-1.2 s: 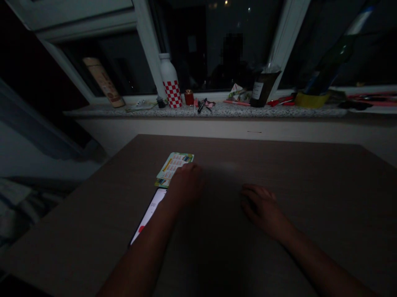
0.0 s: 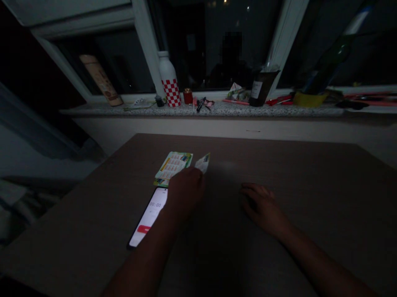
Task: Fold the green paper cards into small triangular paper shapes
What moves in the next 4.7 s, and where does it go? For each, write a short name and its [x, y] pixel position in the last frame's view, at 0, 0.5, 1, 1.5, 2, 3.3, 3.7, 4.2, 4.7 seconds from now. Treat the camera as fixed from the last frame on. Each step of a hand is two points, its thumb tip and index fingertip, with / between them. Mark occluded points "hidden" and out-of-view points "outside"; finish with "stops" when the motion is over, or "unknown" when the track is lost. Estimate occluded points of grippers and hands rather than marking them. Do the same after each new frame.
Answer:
green printed paper card: [202, 164] [239, 192] [245, 204] stops
left hand: [201, 177]/[200, 177] [240, 208]/[242, 206] [231, 201]/[226, 190] [234, 198]/[233, 205] [234, 197]/[232, 207] [233, 197]/[233, 204] stops
right hand: [244, 201]/[238, 192] [240, 210]/[239, 186] [244, 204]/[240, 191] [246, 197]/[246, 185] stops

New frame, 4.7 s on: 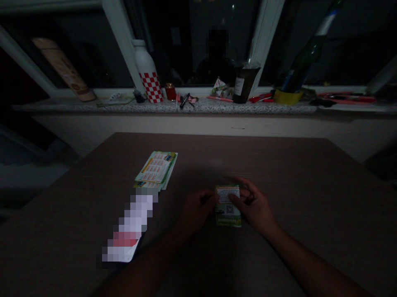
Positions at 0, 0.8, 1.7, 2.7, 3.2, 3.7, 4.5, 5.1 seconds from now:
green printed paper card: [228, 206] [228, 206] [228, 206] [225, 205] [220, 205] [221, 206] [221, 206] [218, 192]
left hand: [219, 195]/[220, 202] [219, 195]/[220, 202] [218, 195]/[219, 202] [216, 193]/[217, 200] [213, 194]/[212, 198] [214, 194]/[212, 199] [214, 195]/[212, 200] [208, 186]/[210, 191]
right hand: [230, 196]/[233, 180] [230, 195]/[233, 180] [230, 195]/[233, 180] [228, 199]/[230, 177] [235, 193]/[236, 177] [230, 202]/[226, 187] [234, 222]/[230, 183] [231, 203]/[230, 185]

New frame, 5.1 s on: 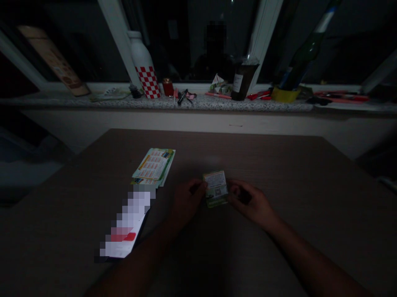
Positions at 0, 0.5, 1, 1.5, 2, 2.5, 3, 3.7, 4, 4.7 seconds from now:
green printed paper card: [216, 189] [226, 197] [223, 194] [223, 199] [225, 199] [222, 198] [222, 191] [227, 200] [228, 198] [227, 185]
left hand: [206, 183]/[207, 187] [227, 212]/[225, 210] [213, 194]/[213, 186] [220, 201]/[218, 202] [221, 203]/[221, 204] [212, 194]/[212, 195] [202, 188]/[203, 185] [221, 204]/[221, 207] [218, 204]/[220, 205] [222, 203]/[223, 202]
right hand: [229, 199]/[227, 182] [236, 190]/[233, 185] [235, 197]/[231, 193] [229, 204]/[228, 203] [228, 206]/[226, 207] [229, 206]/[228, 206] [234, 201]/[234, 202] [232, 202]/[232, 203] [238, 198]/[240, 201] [229, 195]/[226, 194]

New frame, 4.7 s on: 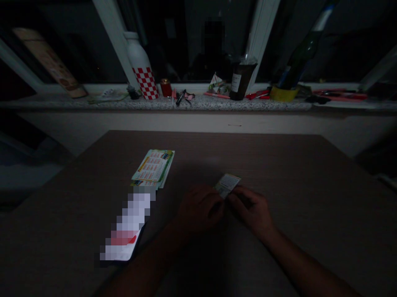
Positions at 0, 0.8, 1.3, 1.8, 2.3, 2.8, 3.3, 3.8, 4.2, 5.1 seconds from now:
green printed paper card: [227, 186] [223, 198] [224, 195] [222, 196] [220, 197] [223, 194] [228, 193] [236, 209] [233, 205] [232, 198]
left hand: [222, 204]/[223, 203] [218, 201]/[220, 203] [212, 200]/[214, 202] [220, 206]/[222, 204] [205, 197]/[209, 197] [209, 195]/[212, 190] [213, 199]/[215, 190] [225, 218]/[228, 202] [224, 207]/[219, 209] [221, 203]/[216, 196]
right hand: [229, 196]/[226, 194] [230, 201]/[229, 201] [239, 196]/[238, 190] [226, 206]/[223, 206] [231, 203]/[230, 204] [236, 200]/[235, 201] [239, 192]/[238, 184] [240, 200]/[236, 192] [237, 204]/[235, 198] [235, 202]/[235, 192]

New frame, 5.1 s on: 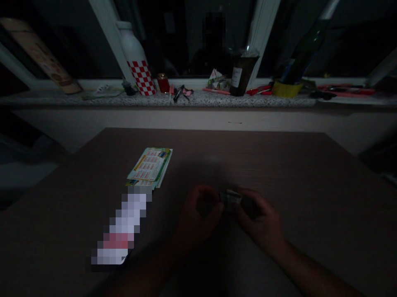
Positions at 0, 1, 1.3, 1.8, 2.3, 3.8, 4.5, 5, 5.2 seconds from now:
green printed paper card: [231, 199] [230, 207] [229, 209] [229, 211] [228, 211] [225, 211] [224, 210] stops
left hand: [220, 205]/[214, 197] [223, 204]/[224, 200] [221, 202]/[223, 207] [221, 205]/[223, 212] [221, 205]/[224, 205] [219, 202]/[222, 204] [216, 200]/[220, 203] [216, 197]/[216, 203] [214, 194]/[214, 200]
right hand: [234, 203]/[234, 193] [235, 203]/[234, 190] [235, 203]/[233, 197] [234, 205]/[234, 203] [234, 209]/[234, 202] [239, 205]/[237, 206] [235, 206]/[233, 205] [233, 204]/[231, 209] [231, 203]/[228, 208]

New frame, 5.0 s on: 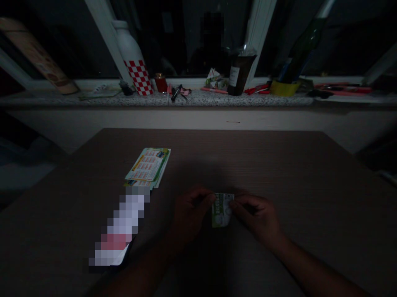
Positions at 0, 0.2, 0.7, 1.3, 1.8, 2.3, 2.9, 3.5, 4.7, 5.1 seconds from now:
green printed paper card: [222, 209] [220, 207] [220, 205] [217, 203] [217, 201] [215, 199] [215, 198] [215, 198] [224, 211] [221, 206]
left hand: [214, 196]/[214, 202] [212, 194]/[212, 200] [212, 192]/[211, 197] [211, 190]/[210, 195] [210, 190]/[209, 195] [208, 189]/[207, 192] [207, 188]/[206, 192] [207, 187]/[205, 193] [215, 201]/[216, 191] [215, 199]/[217, 202]
right hand: [231, 203]/[229, 208] [229, 203]/[226, 207] [227, 203]/[226, 208] [226, 204]/[225, 207] [226, 204]/[224, 208] [225, 205]/[223, 208] [226, 204]/[228, 192] [225, 203]/[225, 211] [233, 203]/[229, 204] [228, 207]/[226, 204]

